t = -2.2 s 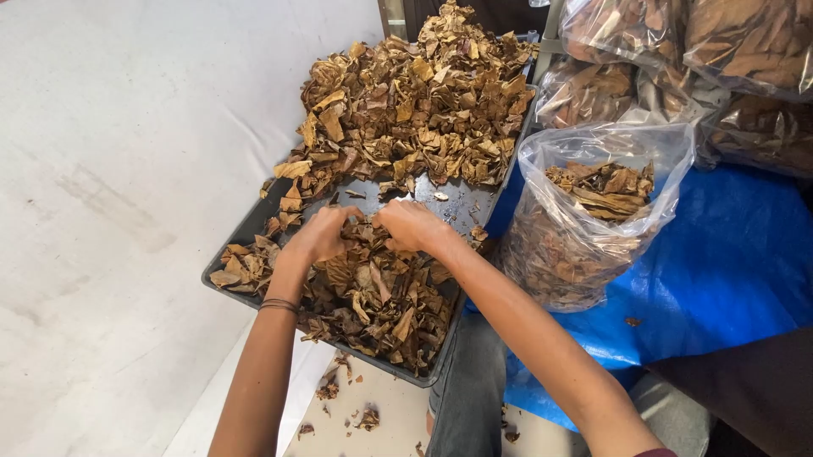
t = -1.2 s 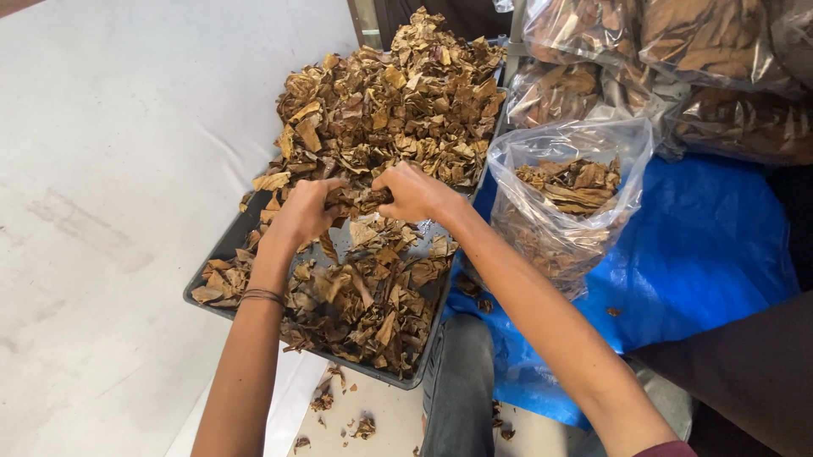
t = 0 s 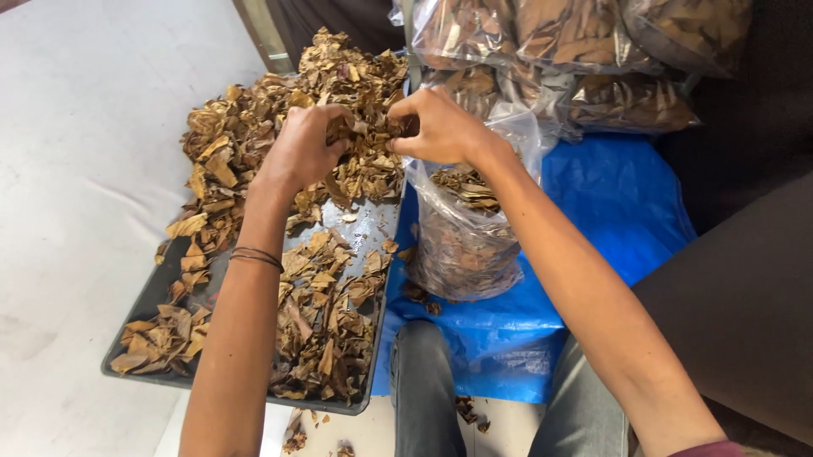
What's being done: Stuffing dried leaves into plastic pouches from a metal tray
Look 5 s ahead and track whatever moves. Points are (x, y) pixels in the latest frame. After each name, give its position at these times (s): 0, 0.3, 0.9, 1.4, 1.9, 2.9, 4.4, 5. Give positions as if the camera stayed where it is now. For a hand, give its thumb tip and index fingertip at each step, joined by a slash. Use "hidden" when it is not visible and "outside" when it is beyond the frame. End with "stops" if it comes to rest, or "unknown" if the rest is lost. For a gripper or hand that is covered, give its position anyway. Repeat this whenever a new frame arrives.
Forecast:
handful of dried leaves: (368, 131) (393, 109) (462, 95) (491, 105) (488, 134) (491, 161) (483, 182) (486, 191)
left hand: (347, 143)/(354, 121) (366, 125)/(378, 102) (435, 112)/(446, 80) (459, 122)/(471, 95) (466, 150)/(474, 128) (477, 175)/(483, 151) (469, 192)/(474, 194) (474, 196)/(470, 202)
right hand: (399, 138)/(391, 135) (423, 127)/(418, 94) (493, 111)/(494, 99) (520, 122)/(516, 111) (514, 141)/(502, 132) (507, 165)/(503, 154) (494, 195)/(494, 189) (492, 214)/(494, 195)

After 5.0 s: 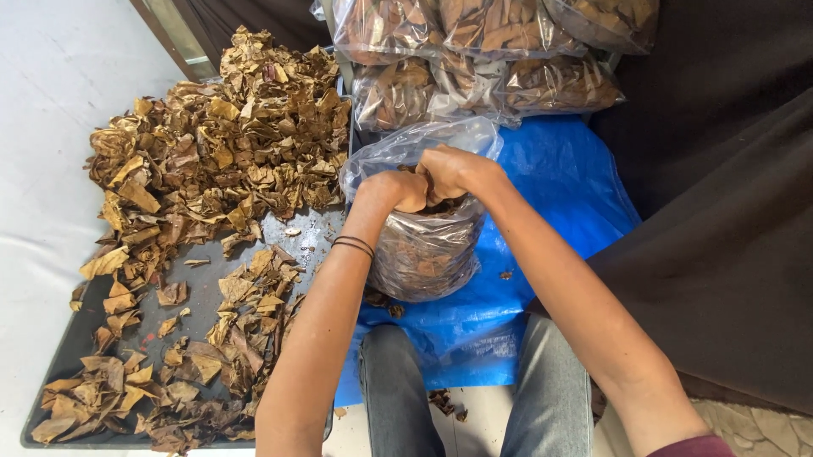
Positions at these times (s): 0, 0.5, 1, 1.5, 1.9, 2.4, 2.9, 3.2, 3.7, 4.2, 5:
left hand: (415, 196)/(413, 201) (419, 198)/(414, 205) (421, 202)/(413, 210) (415, 204)/(414, 209) (419, 195)/(415, 194) (394, 170)/(391, 156) (275, 169)/(286, 145) (243, 193)/(254, 173) (228, 252)/(232, 235) (185, 268)/(175, 239) (183, 263)/(164, 229)
right hand: (435, 212)/(434, 192) (436, 213)/(435, 186) (436, 210)/(427, 179) (433, 203)/(425, 183) (427, 178)/(424, 177) (399, 148)/(396, 149) (314, 143)/(297, 132) (265, 178)/(249, 171) (266, 251)/(255, 239) (286, 216)/(275, 186) (275, 214)/(265, 192)

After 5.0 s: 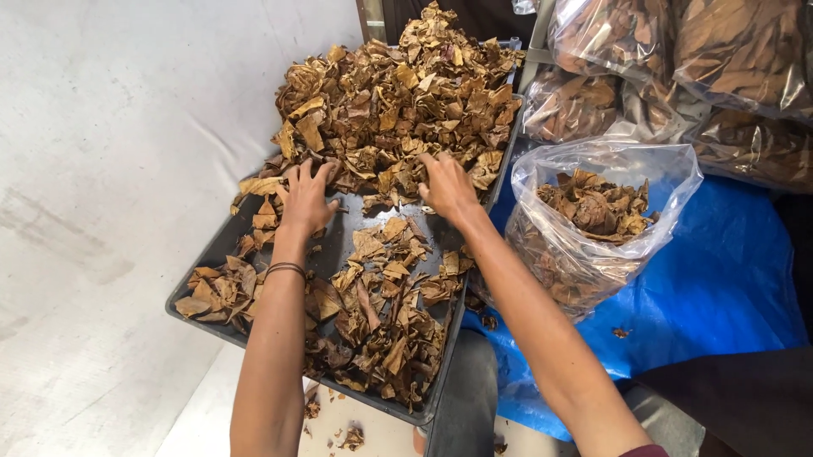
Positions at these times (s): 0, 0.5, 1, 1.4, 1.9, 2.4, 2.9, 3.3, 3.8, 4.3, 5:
handful of dried leaves: hidden hidden (370, 199) (372, 202) (388, 192) (420, 160) (551, 116) (648, 135) (652, 148) (636, 166) (632, 180)
left hand: (336, 201)/(332, 165) (335, 196)/(328, 178) (337, 199)/(321, 157) (355, 205)/(345, 191) (385, 209)/(384, 170) (416, 185)/(415, 157) (537, 146)/(531, 114) (629, 163)/(616, 108) (635, 175)/(624, 139) (625, 188)/(610, 159) (629, 203)/(610, 176)
right hand: (424, 184)/(422, 161) (410, 205)/(397, 186) (403, 213)/(385, 193) (399, 214)/(382, 195) (403, 204)/(385, 184) (427, 180)/(408, 153) (565, 137)/(542, 108) (664, 157)/(638, 131) (666, 169)/(638, 144) (649, 186)/(625, 159) (647, 197)/(621, 168)

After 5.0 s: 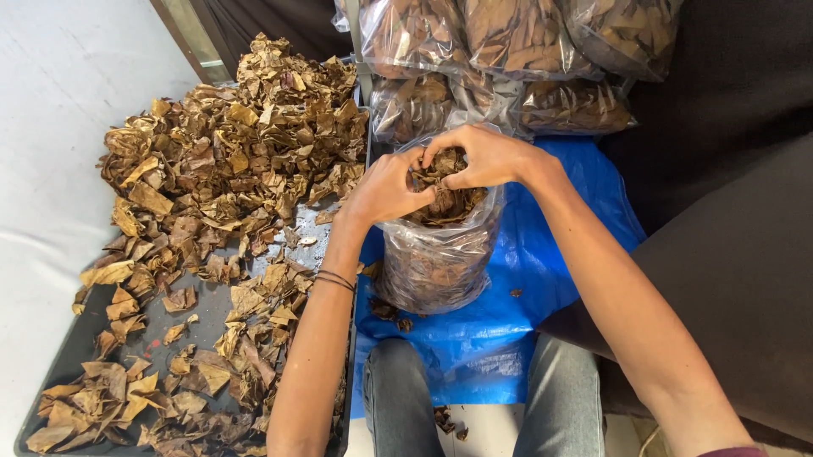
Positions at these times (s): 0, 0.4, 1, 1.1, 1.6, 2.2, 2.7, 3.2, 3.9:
handful of dried leaves: (437, 171) (436, 179) (436, 181) (435, 181) (432, 185) (434, 191) (429, 192) (424, 188) (422, 187)
left hand: (440, 193)/(425, 171) (439, 195)/(425, 172) (438, 199)/(425, 177) (437, 199)/(424, 178) (433, 208)/(420, 182) (432, 216)/(421, 181) (430, 211)/(424, 177) (417, 199)/(420, 179) (410, 200)/(423, 186)
right hand: (448, 184)/(425, 164) (446, 191)/(423, 169) (447, 192)/(422, 173) (447, 193)/(423, 175) (446, 197)/(422, 181) (446, 210)/(426, 189) (443, 187)/(431, 181) (440, 187)/(430, 179) (435, 179)/(430, 182)

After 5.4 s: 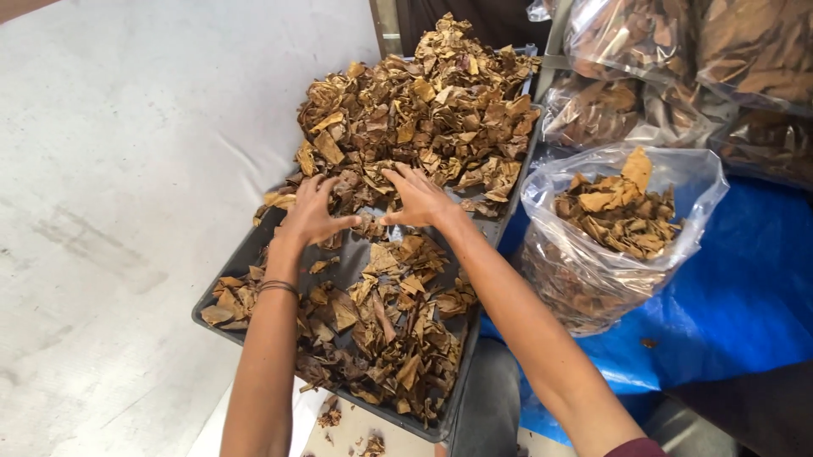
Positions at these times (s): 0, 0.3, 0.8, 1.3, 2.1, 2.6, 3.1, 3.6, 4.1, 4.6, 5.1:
handful of dried leaves: (361, 201) (361, 201) (354, 209) (354, 214) (363, 219) (373, 214) (433, 155) (597, 111) (633, 172) (648, 177) (659, 188)
left hand: (360, 219)/(339, 181) (365, 229)/(340, 183) (357, 232)/(341, 189) (356, 237)/(343, 195) (352, 233)/(354, 204) (363, 226)/(363, 207) (416, 183)/(422, 158) (580, 138)/(574, 132) (620, 200)/(611, 179) (617, 192)/(608, 177) (640, 180)/(629, 164)
right hand: (382, 223)/(385, 171) (372, 225)/(377, 169) (369, 234)/(367, 188) (376, 227)/(365, 205) (389, 221)/(382, 214) (399, 216)/(389, 207) (462, 163)/(453, 146) (619, 125)/(615, 96) (644, 179)/(636, 164) (677, 181)/(676, 163) (690, 159)/(691, 153)

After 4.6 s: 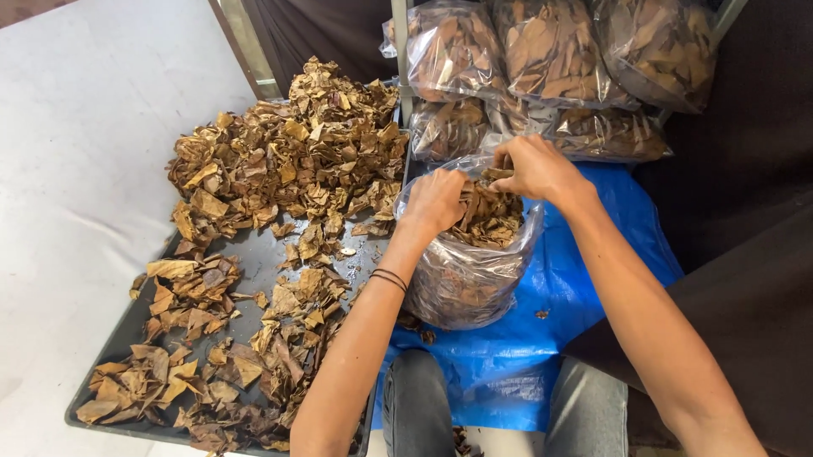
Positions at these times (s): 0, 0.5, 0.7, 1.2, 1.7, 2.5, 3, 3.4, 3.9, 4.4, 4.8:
open clear plastic bag of leaves: (466, 248) (466, 248) (466, 248) (466, 242) (465, 239) (481, 239) (476, 243) (477, 240) (475, 241) (465, 246) (461, 245)
left hand: (465, 203)/(457, 191) (474, 191)/(466, 178) (470, 196)/(468, 179) (500, 228)/(502, 204) (489, 245)/(488, 215) (490, 257)/(490, 255) (484, 259)/(477, 260) (492, 245)/(490, 237) (497, 226)/(493, 213) (430, 204)/(395, 169) (411, 191)/(402, 199)
right hand: (500, 188)/(497, 173) (500, 169)/(503, 164) (488, 178)/(495, 164) (510, 189)/(536, 151) (540, 168)/(534, 142) (553, 180)/(554, 152) (548, 184)/(549, 162) (562, 179)/(557, 159) (563, 182)/(556, 163) (509, 166)/(501, 162) (447, 244)/(424, 233)

